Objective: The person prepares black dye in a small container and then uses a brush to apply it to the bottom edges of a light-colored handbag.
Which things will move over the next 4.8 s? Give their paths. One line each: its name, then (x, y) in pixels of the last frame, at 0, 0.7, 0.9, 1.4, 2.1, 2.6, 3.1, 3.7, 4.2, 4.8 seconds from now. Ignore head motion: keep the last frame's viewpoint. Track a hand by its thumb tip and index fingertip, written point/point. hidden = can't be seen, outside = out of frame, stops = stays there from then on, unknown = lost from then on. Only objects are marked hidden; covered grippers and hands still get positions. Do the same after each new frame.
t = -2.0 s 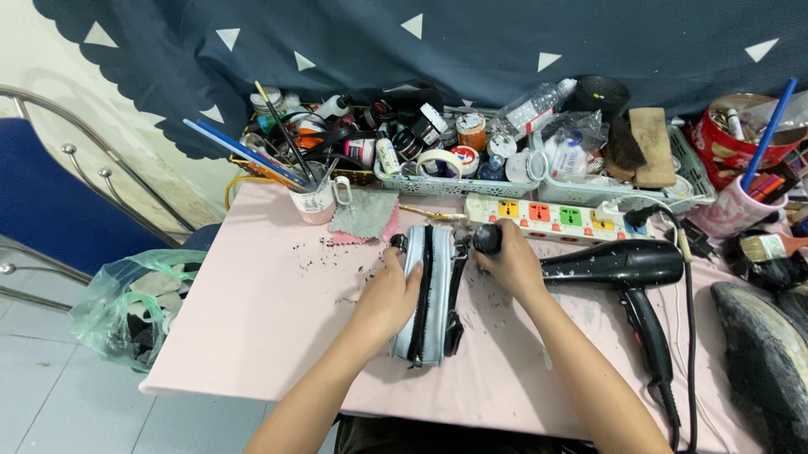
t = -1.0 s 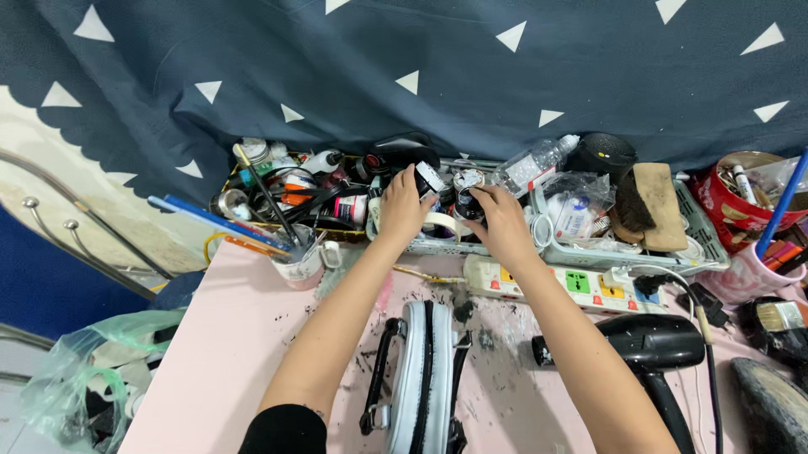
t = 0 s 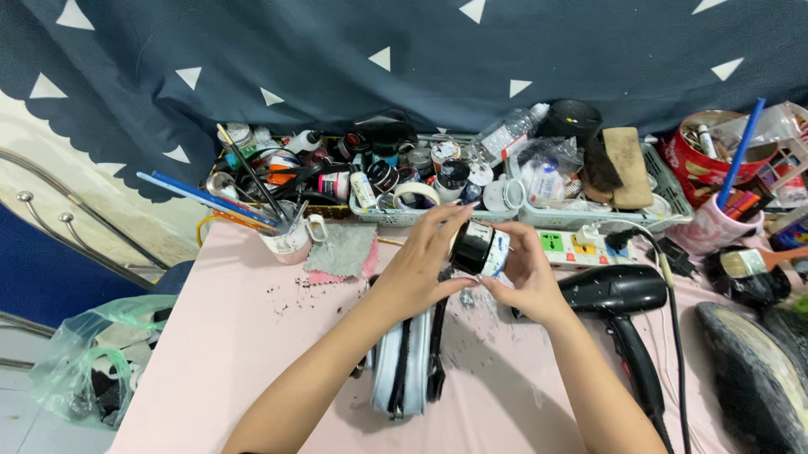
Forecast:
black dye jar: (471, 248) (506, 334) (522, 349) (492, 336) (510, 364) (520, 331) (523, 355) (522, 384) (530, 370) (511, 343)
white jar lid with black inside: (496, 253) (525, 335) (535, 338) (500, 329) (519, 352) (528, 323) (534, 342) (547, 391) (544, 363) (526, 332)
left hand: (473, 289)/(465, 211) (513, 360)/(505, 304) (532, 371)/(509, 311) (512, 352)/(485, 318) (532, 398)/(517, 357) (521, 344)/(505, 310) (539, 394)/(511, 339) (522, 424)/(529, 402) (536, 414)/(530, 373) (515, 368)/(479, 279)
right hand: (482, 281)/(494, 226) (512, 365)/(523, 303) (520, 350)/(528, 306) (484, 330)/(499, 320) (504, 355)/(518, 346) (513, 317)/(523, 312) (522, 344)/(529, 330) (552, 416)/(516, 357) (545, 369)/(524, 334) (531, 344)/(521, 302)

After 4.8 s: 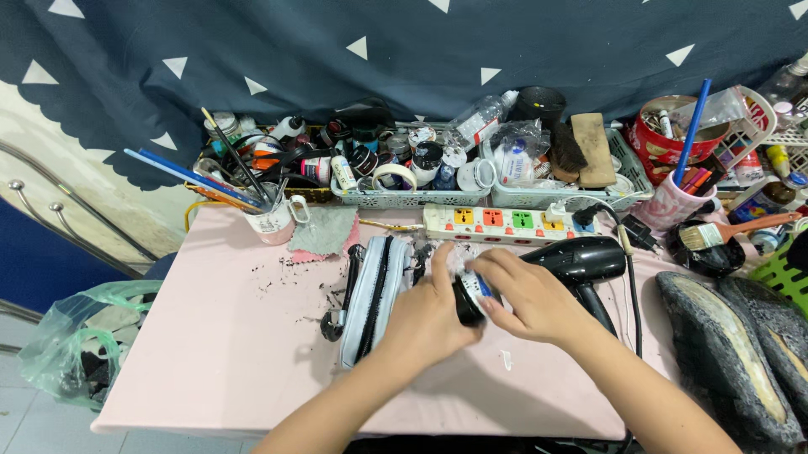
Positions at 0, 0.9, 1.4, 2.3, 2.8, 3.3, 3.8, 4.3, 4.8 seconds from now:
black dye jar: (465, 303) (441, 334) (453, 327) (468, 325) (464, 287) (453, 273) (448, 277) stops
white jar lid with black inside: (480, 293) (467, 330) (476, 321) (503, 310) (533, 301) (475, 333) (470, 340) stops
left hand: (473, 329)/(440, 248) (438, 354)/(444, 356) (453, 358)/(461, 320) (465, 365)/(456, 315) (484, 313)/(444, 265) (471, 288)/(438, 258) (463, 297)/(419, 257) (461, 292)/(419, 254) (455, 297)/(435, 248)
right hand: (484, 303)/(474, 266) (483, 358)/(456, 321) (486, 332)/(482, 335) (510, 324)/(491, 313) (514, 323)/(549, 287) (468, 361)/(486, 318) (511, 305)/(520, 276) (520, 279)/(524, 245) (517, 285)/(528, 250)

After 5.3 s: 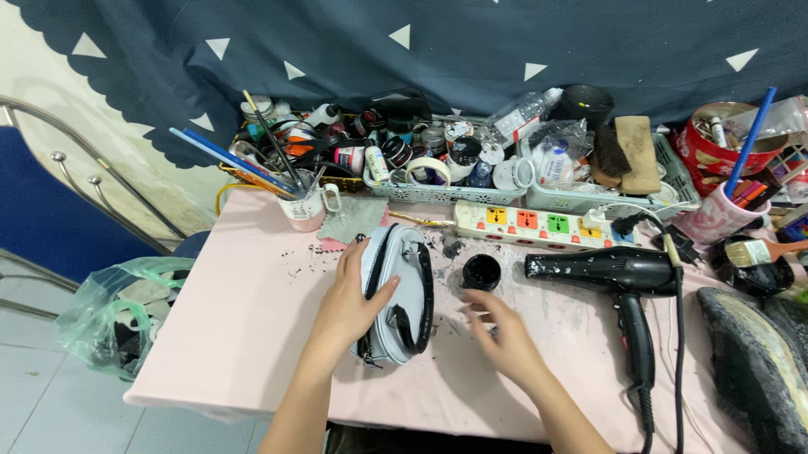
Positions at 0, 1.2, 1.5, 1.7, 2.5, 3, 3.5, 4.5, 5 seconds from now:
light blue handbag with black handles: (396, 293) (342, 287) (337, 283) (369, 284) (378, 244) (374, 298) stops
left hand: (395, 281)/(362, 240) (304, 289)/(303, 256) (279, 281)/(297, 247) (321, 285)/(325, 251) (308, 302)/(304, 277) (264, 323)/(272, 305) (294, 295)/(289, 264) (310, 207)/(251, 184) (346, 235)/(314, 217)
right hand: (471, 318)/(463, 292) (389, 245)/(386, 215) (423, 268)/(412, 253) (410, 303)/(427, 264) (434, 260)/(428, 235) (412, 302)/(422, 275) (389, 336)/(404, 281) (383, 343)/(386, 299) (392, 211)/(396, 202)

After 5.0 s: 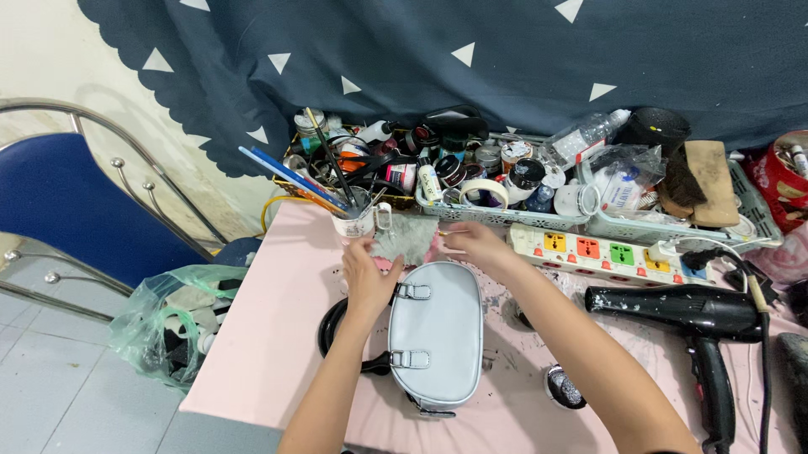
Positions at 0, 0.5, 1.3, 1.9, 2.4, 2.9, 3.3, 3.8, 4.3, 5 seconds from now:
black dye jar: (525, 313) (525, 313) (525, 313) (543, 311) (555, 310) (552, 307) (535, 331) (527, 341) stops
gray and pink cloths: (407, 238) (400, 240) (438, 230) (588, 311) (693, 311) (695, 301) (634, 295) (595, 305) (580, 305) (593, 312)
left hand: (402, 260)/(371, 240) (417, 279)/(402, 260) (421, 263)/(393, 227) (540, 293)/(533, 270) (546, 335)/(532, 264) (538, 335)/(550, 265) (521, 358)/(533, 277) (542, 317)/(523, 273) (514, 307)/(523, 297) (519, 289)/(538, 278)
right hand: (448, 238)/(450, 228) (417, 240)/(433, 240) (471, 222)/(473, 210) (577, 312)/(572, 286) (677, 319)/(683, 300) (667, 306)/(678, 290) (619, 296)/(620, 283) (569, 306)/(606, 267) (572, 319)/(564, 296) (608, 319)/(601, 296)

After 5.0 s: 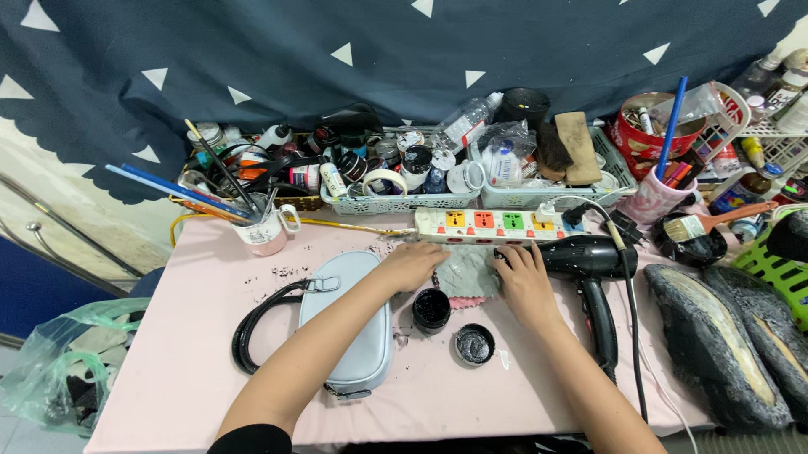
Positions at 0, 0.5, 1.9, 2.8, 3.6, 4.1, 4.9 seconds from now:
gray and pink cloths: (467, 274) (468, 277) (424, 276) stops
white and pink mug of brushes: (263, 232) (263, 232) (264, 230) (340, 228) stops
light blue paintbrush: (165, 190) (165, 190) (165, 190) (262, 197) (271, 200) stops
thin gray metal tool: (269, 204) (269, 204) (269, 204) (346, 215) (330, 216) (321, 187) (304, 200)
left hand: (428, 268)/(446, 254) (430, 266)/(436, 250) (280, 235)/(244, 220) (352, 241)/(318, 210) (331, 243)/(317, 218) (320, 235)/(311, 218) (316, 232)/(311, 217)
right hand: (503, 280)/(494, 260) (499, 251)/(506, 255) (406, 243)/(406, 237) (356, 202)/(356, 201) (336, 199)/(338, 194) (339, 173)/(347, 175) (329, 202)/(335, 197)

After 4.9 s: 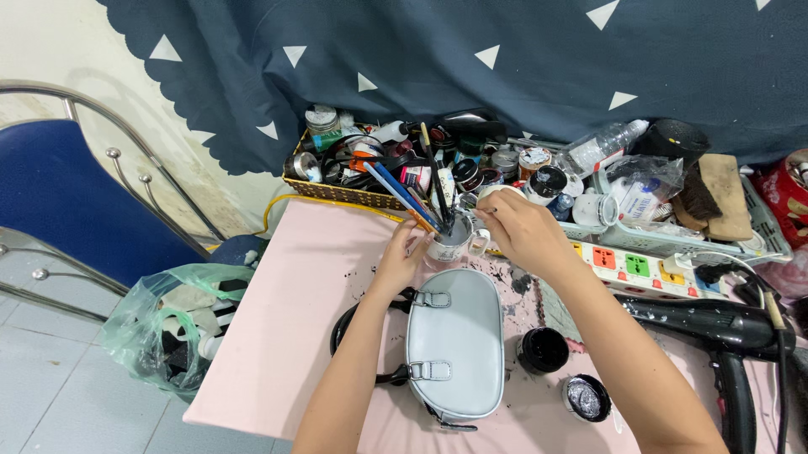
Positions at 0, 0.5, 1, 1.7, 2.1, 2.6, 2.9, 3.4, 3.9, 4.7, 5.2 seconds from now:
gray and pink cloths: (559, 315) (559, 315) (559, 315) (559, 315) (559, 315) (559, 315) (559, 315) (559, 315) (559, 315) (587, 319) (588, 316)
light blue paintbrush: (398, 195) (398, 195) (408, 193) (488, 197) (494, 186) (485, 197) (497, 187) (670, 241) (679, 349) (716, 332) (719, 330)
left hand: (430, 236)/(424, 219) (429, 233)/(422, 217) (425, 235)/(417, 211) (425, 234)/(419, 217) (425, 234)/(414, 217) (425, 234)/(412, 213) (426, 234)/(413, 213) (422, 236)/(410, 218) (530, 317)/(547, 305) (524, 312)/(535, 317) (520, 310)/(536, 317)
right hand: (478, 215)/(486, 211) (483, 210)/(489, 206) (430, 213)/(433, 198) (452, 214)/(456, 213) (468, 199)/(481, 201) (461, 202)/(482, 204) (468, 195)/(490, 200) (609, 228)/(595, 228) (634, 332)/(633, 335) (672, 320)/(670, 334) (683, 316)/(670, 334)

